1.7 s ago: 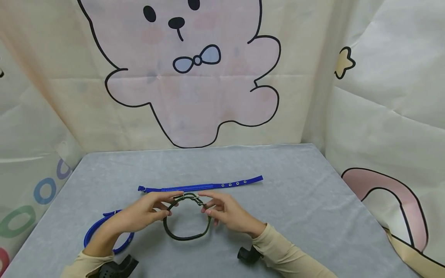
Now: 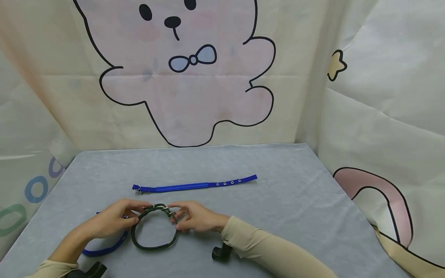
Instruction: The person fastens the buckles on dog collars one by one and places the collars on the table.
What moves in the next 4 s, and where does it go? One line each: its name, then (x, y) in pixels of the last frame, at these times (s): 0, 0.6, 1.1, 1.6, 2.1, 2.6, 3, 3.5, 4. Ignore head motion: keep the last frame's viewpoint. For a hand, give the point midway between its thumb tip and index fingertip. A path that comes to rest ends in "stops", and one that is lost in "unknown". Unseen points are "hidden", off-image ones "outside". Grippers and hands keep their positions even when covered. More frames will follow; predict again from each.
left hand: (149, 215) (144, 215) (145, 207) (151, 198) (158, 190) (168, 179) (164, 177) (148, 172) (140, 179)
right hand: (172, 219) (167, 219) (166, 215) (181, 205) (199, 195) (216, 183) (225, 175) (240, 168) (254, 170)

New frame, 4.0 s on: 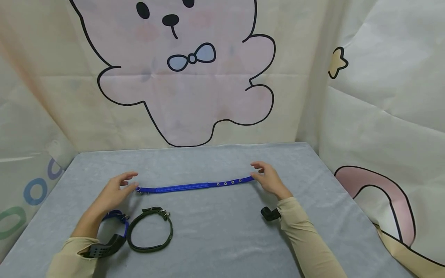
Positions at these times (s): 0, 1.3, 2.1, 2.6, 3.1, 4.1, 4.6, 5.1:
blue dog collar: (195, 186) (198, 190) (200, 208) (202, 209) (201, 209) stops
left hand: (140, 180) (149, 172) (166, 180) (168, 182) (170, 183) (185, 187) (194, 193) (196, 196)
right hand: (254, 170) (247, 163) (233, 175) (229, 182) (226, 183) (207, 197) (202, 204) (202, 204)

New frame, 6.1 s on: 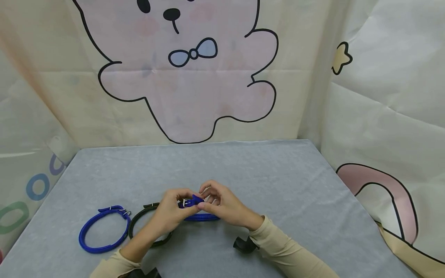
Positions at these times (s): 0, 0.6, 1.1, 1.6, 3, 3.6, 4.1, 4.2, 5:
left hand: (206, 204) (208, 207) (209, 210) (206, 201) (207, 207) (204, 198) (201, 196) stops
right hand: (200, 201) (198, 204) (199, 209) (204, 195) (206, 190) (209, 183) (209, 181) (210, 183) (207, 193)

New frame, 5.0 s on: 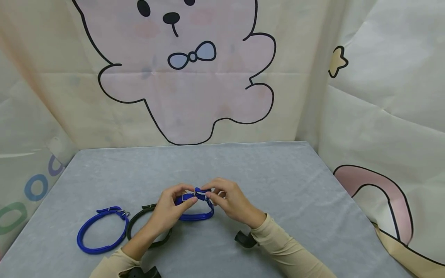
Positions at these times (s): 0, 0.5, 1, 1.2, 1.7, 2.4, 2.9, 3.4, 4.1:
right hand: (205, 193) (205, 196) (204, 198) (203, 199) (198, 200) (201, 194) (202, 193) (209, 183) (212, 180)

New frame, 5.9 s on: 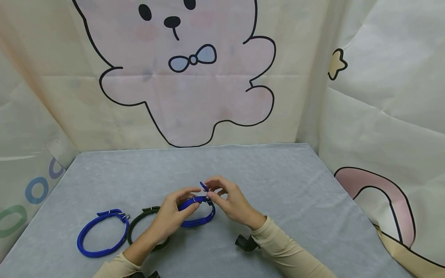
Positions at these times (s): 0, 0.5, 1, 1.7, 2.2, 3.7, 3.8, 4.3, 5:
blue dog collar: (197, 211) (196, 209) (196, 210) (196, 209) (196, 208) (199, 202) (198, 202) (198, 202) (196, 207)
left hand: (203, 198) (203, 200) (202, 199) (202, 200) (202, 197) (189, 188) (188, 189) (186, 193) (185, 197)

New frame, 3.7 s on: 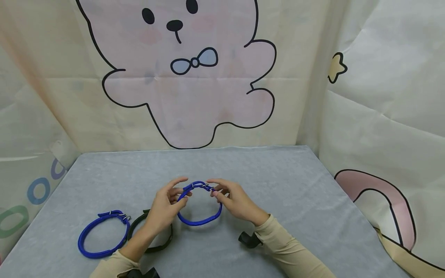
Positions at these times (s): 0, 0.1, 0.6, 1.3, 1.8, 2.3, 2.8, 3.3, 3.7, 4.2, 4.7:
blue dog collar: (200, 203) (199, 203) (198, 203) (197, 209) (196, 216) (196, 221) stops
left hand: (190, 189) (189, 190) (187, 194) (186, 198) (186, 206) (187, 211) stops
right hand: (212, 188) (212, 188) (212, 188) (211, 195) (208, 203) (208, 207) stops

